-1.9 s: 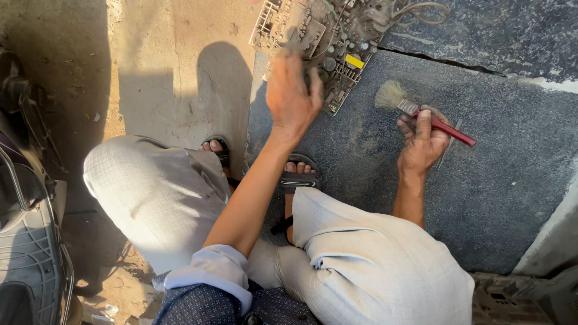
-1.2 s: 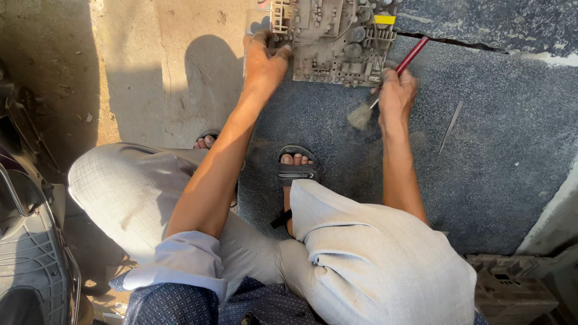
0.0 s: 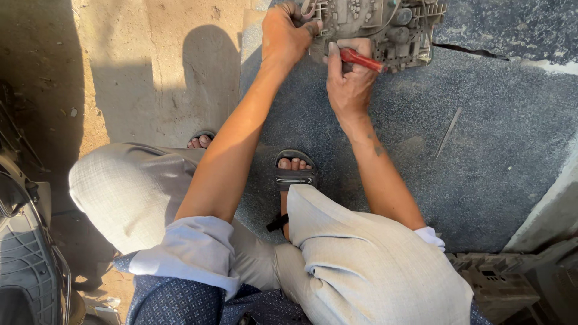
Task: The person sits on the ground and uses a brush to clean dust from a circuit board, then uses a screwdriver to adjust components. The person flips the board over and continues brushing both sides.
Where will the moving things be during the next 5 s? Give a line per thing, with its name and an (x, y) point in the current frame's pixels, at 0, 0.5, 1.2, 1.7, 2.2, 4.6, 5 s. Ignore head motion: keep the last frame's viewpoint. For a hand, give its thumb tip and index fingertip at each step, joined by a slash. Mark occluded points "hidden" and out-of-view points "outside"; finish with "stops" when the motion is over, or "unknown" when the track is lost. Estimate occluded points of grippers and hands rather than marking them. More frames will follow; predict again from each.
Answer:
dusty circuit board: (375, 18) (378, 12) (376, 2) outside outside outside (377, 8)
red-handled paintbrush: (348, 56) (364, 55) (338, 38) (316, 48) (312, 40) outside outside
left hand: (322, 17)/(306, 23) (323, 23)/(308, 27) (271, 22)/(314, 37) (259, 25)/(315, 35) (297, 36)/(312, 38) (312, 41)/(319, 38) (317, 45)/(323, 42)
right hand: (337, 46)/(346, 50) (350, 48)/(356, 51) (330, 31)/(338, 36) (311, 40)/(317, 34) (301, 31)/(310, 34) outside (376, 0)/(382, 7)

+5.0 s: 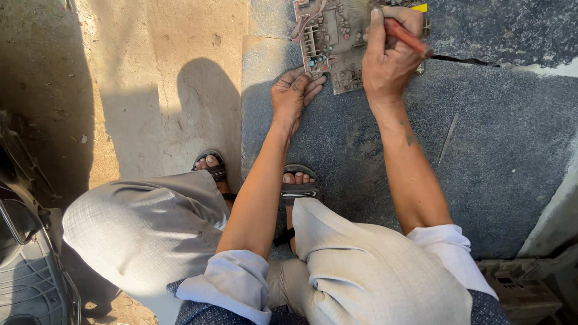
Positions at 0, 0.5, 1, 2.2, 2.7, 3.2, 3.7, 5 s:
dusty circuit board: (359, 34) (358, 30) (357, 26) (360, 22) (359, 24) (358, 24) (359, 24) (363, 43)
red-handled paintbrush: (390, 25) (365, 3) (367, 2) outside outside outside outside (391, 103)
right hand: (356, 31)/(362, 36) (337, 14)/(342, 28) (344, 5)/(351, 14) outside outside outside outside (375, 93)/(379, 97)

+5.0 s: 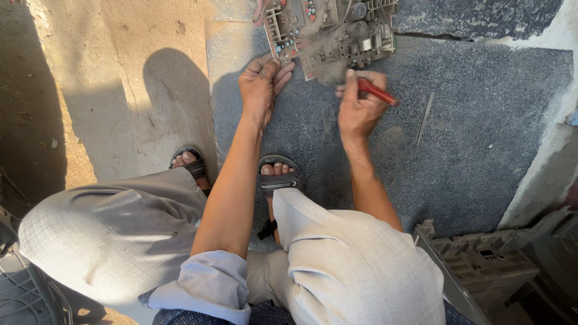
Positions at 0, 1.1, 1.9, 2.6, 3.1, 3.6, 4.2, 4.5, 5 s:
dusty circuit board: (327, 20) (322, 13) (317, 7) (320, 7) (316, 10) (316, 9) (314, 2) (312, 3) (311, 11)
red-handled paintbrush: (359, 83) (384, 76) (421, 34) (399, 28) (475, 30) (354, 37) (290, 53) (336, 34) (307, 46)
left hand: (276, 59)/(280, 55) (278, 56)/(279, 55) (310, 58)/(293, 58) (309, 60)/(295, 60) (306, 60)/(294, 61) (300, 61)/(294, 64) (299, 60)/(290, 57) (301, 61)/(293, 61) (251, 58)/(284, 53)
right hand: (342, 73)/(346, 78) (387, 63)/(393, 67) (392, 31)/(402, 30) (385, 23)/(395, 23) (447, 15)/(450, 16) (333, 34)/(338, 40) (290, 51)/(295, 50) (319, 33)/(325, 32) (291, 51)/(300, 52)

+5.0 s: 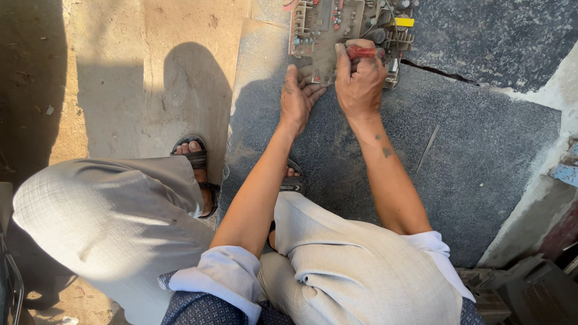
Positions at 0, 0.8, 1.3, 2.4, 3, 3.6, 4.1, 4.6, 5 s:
dusty circuit board: (352, 25) (354, 25) (356, 22) (357, 14) (359, 15) (360, 16) (340, 30) (338, 29) (335, 33)
red-handled paintbrush: (349, 54) (339, 35) (356, 14) outside outside (375, 8) (417, 16) (400, 5) (367, 12)
left hand: (288, 57)/(317, 60) (271, 60)/(319, 62) (321, 68)/(322, 65) (320, 72)/(324, 65) (320, 71)/(325, 64) (318, 74)/(323, 68) (295, 87)/(298, 80) stops
right hand: (333, 56)/(340, 59) (316, 35)/(322, 48) outside/(348, 13) outside outside outside/(376, 1) (407, 9)/(408, 14) outside outside

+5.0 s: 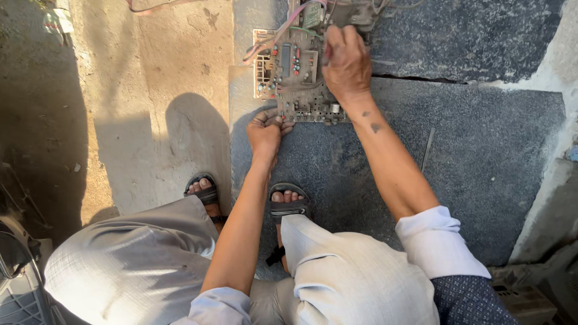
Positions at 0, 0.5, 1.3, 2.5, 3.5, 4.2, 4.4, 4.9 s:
dusty circuit board: (309, 65) (312, 64) (311, 63) (290, 79) (287, 75) stops
red-handled paintbrush: (329, 47) (413, 21) (468, 61) (417, 96) (362, 99) (339, 72) (328, 68) (324, 56)
small black plastic ring: hidden hidden (388, 82) hidden (413, 109) stops
left hand: (281, 115)/(283, 109) (280, 116)/(282, 110) (278, 117)/(280, 111) (314, 118)/(267, 80) (322, 126)/(290, 81) (321, 124)/(290, 80) (319, 124)/(289, 80) (319, 125)/(285, 80)
right hand: (340, 32)/(342, 35) (388, 18)/(388, 25) (474, 50)/(468, 54) (418, 90)/(402, 86) (357, 85)/(361, 88) (326, 74)/(334, 67) (314, 68)/(319, 59) (310, 61)/(315, 58)

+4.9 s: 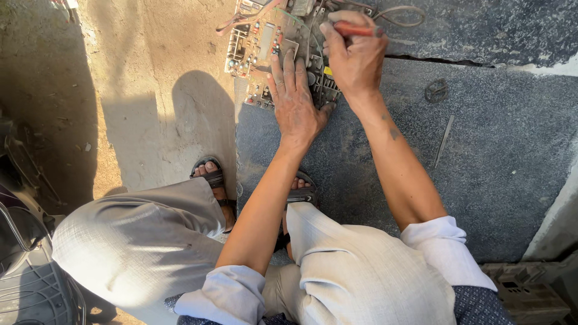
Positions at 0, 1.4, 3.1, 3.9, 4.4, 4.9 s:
red-handled paintbrush: (341, 29) (335, 31) outside outside outside outside
left hand: (333, 108)/(297, 58) (332, 111)/(297, 60) (333, 114)/(295, 56) stops
right hand: (326, 34)/(332, 32) (315, 17)/(319, 14) outside outside (354, 5)/outside outside

